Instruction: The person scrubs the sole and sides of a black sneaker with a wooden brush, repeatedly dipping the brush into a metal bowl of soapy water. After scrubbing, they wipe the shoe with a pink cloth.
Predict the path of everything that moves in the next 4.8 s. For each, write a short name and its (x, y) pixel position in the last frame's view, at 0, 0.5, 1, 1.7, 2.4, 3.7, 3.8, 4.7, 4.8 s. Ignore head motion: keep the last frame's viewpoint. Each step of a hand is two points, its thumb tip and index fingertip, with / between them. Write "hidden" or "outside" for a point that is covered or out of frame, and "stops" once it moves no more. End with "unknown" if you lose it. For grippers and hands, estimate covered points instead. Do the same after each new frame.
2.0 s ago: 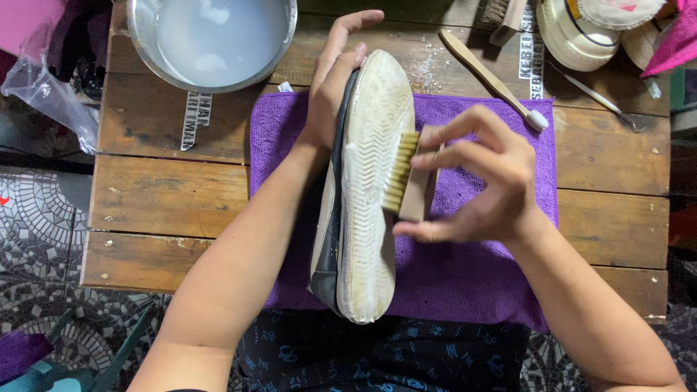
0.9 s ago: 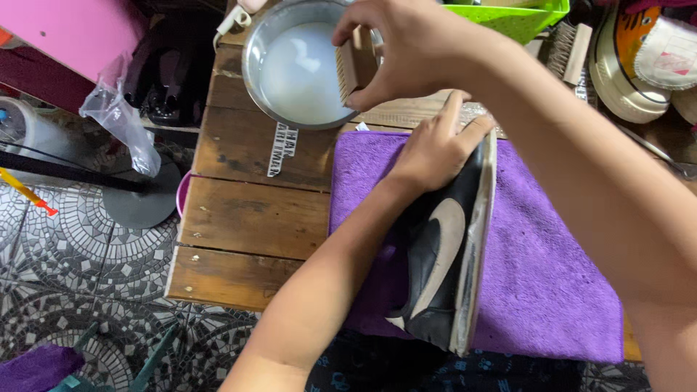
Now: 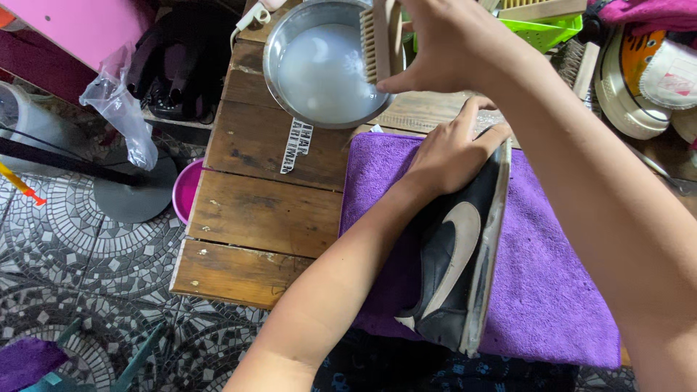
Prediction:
wooden scrub brush with yellow bristles: (381, 39) (401, 39) (409, 49) (581, 171) (570, 180) (531, 203) (536, 177) (536, 175) (533, 205)
left hand: (506, 126)/(497, 111) (497, 129)/(483, 124) (496, 126)/(484, 146) (488, 116)/(491, 102) (492, 118)/(498, 100) (494, 124)/(501, 96) stops
right hand: (384, 92)/outside (396, 95)/(418, 1) (395, 105)/outside (594, 210)/(627, 117) (561, 218)/(591, 141) (518, 246)/(521, 186) (530, 206)/(526, 158) (534, 208)/(537, 155) (526, 251)/(528, 190)

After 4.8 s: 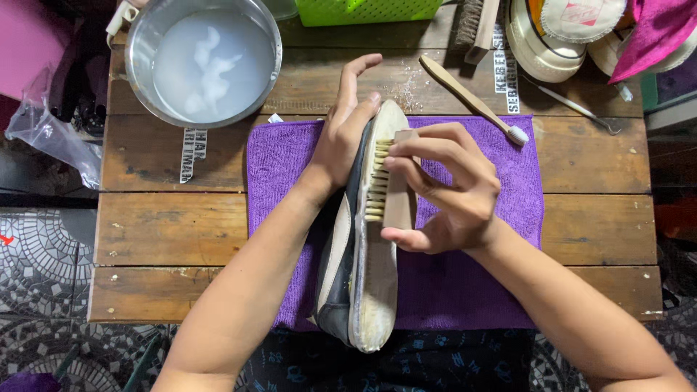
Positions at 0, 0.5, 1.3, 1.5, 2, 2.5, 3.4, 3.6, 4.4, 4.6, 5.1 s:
wooden scrub brush with yellow bristles: (393, 183) (396, 140) (412, 141) (410, 187) (418, 156) (394, 216) (407, 190) (423, 162) (410, 176) (411, 161) (413, 122)
left hand: (375, 98)/(379, 60) (375, 98)/(381, 59) (373, 98)/(378, 59) (373, 97)/(379, 59) (365, 95)/(375, 57) (362, 94)/(379, 55) (363, 90)/(378, 55) (362, 95)/(375, 60) (388, 107)/(401, 71) stops
right hand: (385, 236)/(392, 167) (396, 166)/(392, 120) (407, 178)/(409, 134) (392, 230)/(406, 178) (404, 177)/(421, 138) (383, 269)/(387, 212) (399, 227)/(405, 175) (405, 202)/(414, 157) (415, 226)/(402, 160) (415, 193)/(406, 132) (419, 127)/(418, 83)

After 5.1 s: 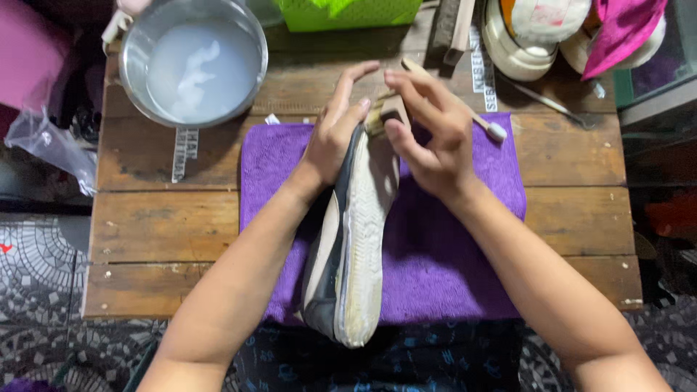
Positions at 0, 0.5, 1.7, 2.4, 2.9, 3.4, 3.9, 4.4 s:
wooden scrub brush with yellow bristles: (386, 115) (385, 116) (357, 269) (367, 240) (361, 311) (356, 258) (360, 233) (355, 230)
left hand: (366, 103)/(378, 66) (366, 101)/(377, 68) (359, 99)/(371, 64) (357, 96)/(372, 62) (353, 96)/(368, 60) (351, 95)/(365, 61) (352, 97)/(367, 63) (355, 97)/(370, 64)
right hand: (390, 119)/(388, 79) (392, 119)/(385, 81) (357, 324)/(339, 270) (394, 279)/(386, 246) (374, 298)/(360, 295) (350, 316)/(339, 273) (355, 298)/(348, 260) (343, 267)/(344, 224)

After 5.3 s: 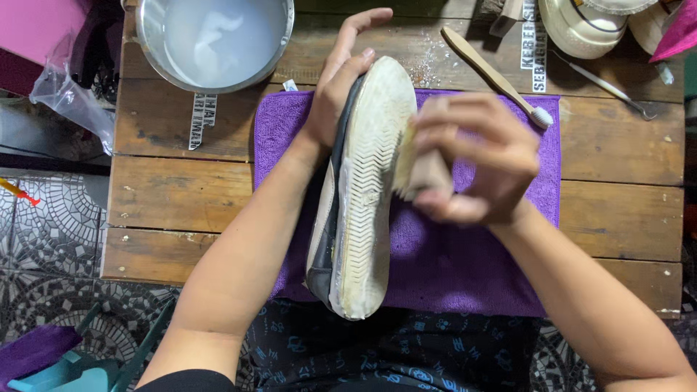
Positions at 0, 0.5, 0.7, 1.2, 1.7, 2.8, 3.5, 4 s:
black sneaker with white sole: (362, 188) (374, 198) (375, 195) (387, 216) (388, 213) (376, 202) (363, 179) (361, 180)
wooden scrub brush with yellow bristles: (420, 163) (479, 49) outside (227, 19) (226, 15) (506, 4) (492, 204) (408, 136)
left hand: (372, 54)/(391, 15) (393, 57)/(406, 32) (398, 57)/(411, 42) (379, 78)/(388, 53) (385, 79)/(394, 68) (400, 62)/(407, 46) (361, 25)/(398, 11) (371, 37)/(402, 27)
right hand: (420, 195)/(418, 141) (504, 54)/(490, 20) outside (219, 54)/outside (222, 52)/outside outside (478, 241)/(514, 173) (401, 200)/(430, 88)

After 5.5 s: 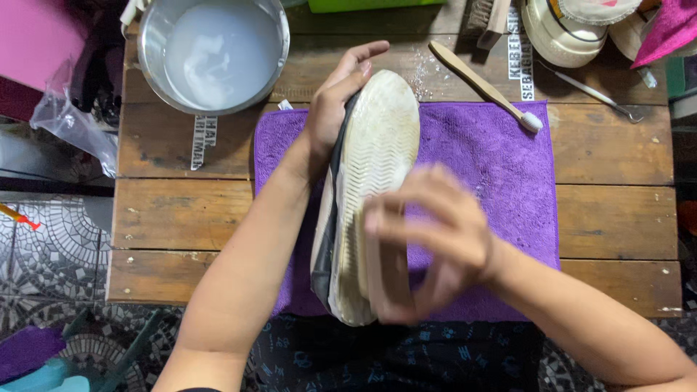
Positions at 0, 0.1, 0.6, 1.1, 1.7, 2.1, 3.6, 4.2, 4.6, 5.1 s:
wooden scrub brush with yellow bristles: (383, 259) (383, 249) (386, 197) (377, 235) (382, 222) (388, 200) (372, 277) (368, 258) (398, 192) (422, 146)
left hand: (368, 63)/(388, 44) (366, 61)/(386, 48) (367, 66)/(386, 57) (370, 69)/(388, 59) (360, 68)/(377, 63) (361, 68)/(377, 57) (368, 70)/(380, 53) (368, 70)/(385, 54) (368, 69)/(383, 53) (363, 64)/(376, 49)
right hand: (374, 272)/(374, 206) (383, 297)/(371, 211) (383, 266)/(381, 173) (378, 295)/(375, 198) (387, 266)/(385, 190) (389, 269)/(378, 178) (381, 332)/(353, 241) (391, 307)/(355, 231) (391, 246)/(404, 160) (406, 191)/(436, 121)

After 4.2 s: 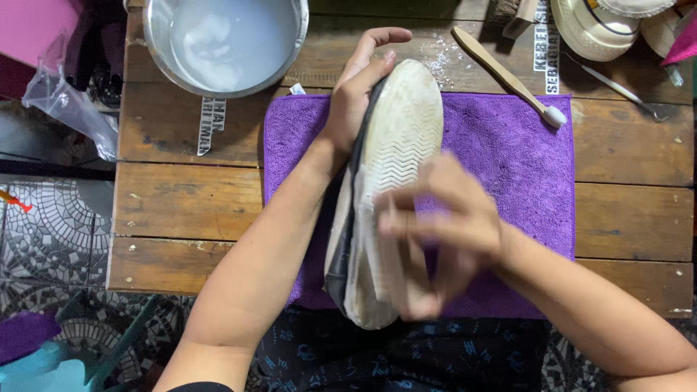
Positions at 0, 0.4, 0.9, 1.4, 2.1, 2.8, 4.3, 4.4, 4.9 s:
wooden scrub brush with yellow bristles: (396, 256) (428, 187) (453, 138) (460, 126) (417, 216) (438, 112) (436, 185) (432, 153) (445, 110)
left hand: (394, 55)/(411, 38) (394, 54)/(409, 37) (388, 49)/(402, 33) (397, 52)/(411, 38) (400, 59)/(410, 44) (406, 64)/(417, 46) (404, 63)/(416, 43) (403, 64)/(416, 45) (407, 69)/(422, 48)
right hand: (421, 309)/(382, 227) (418, 244)/(435, 153) (433, 186)/(468, 113) (441, 171)/(468, 99) (419, 280)/(416, 185) (426, 153)/(449, 73) (429, 238)/(434, 143) (419, 218)/(430, 128) (431, 156)/(449, 77)

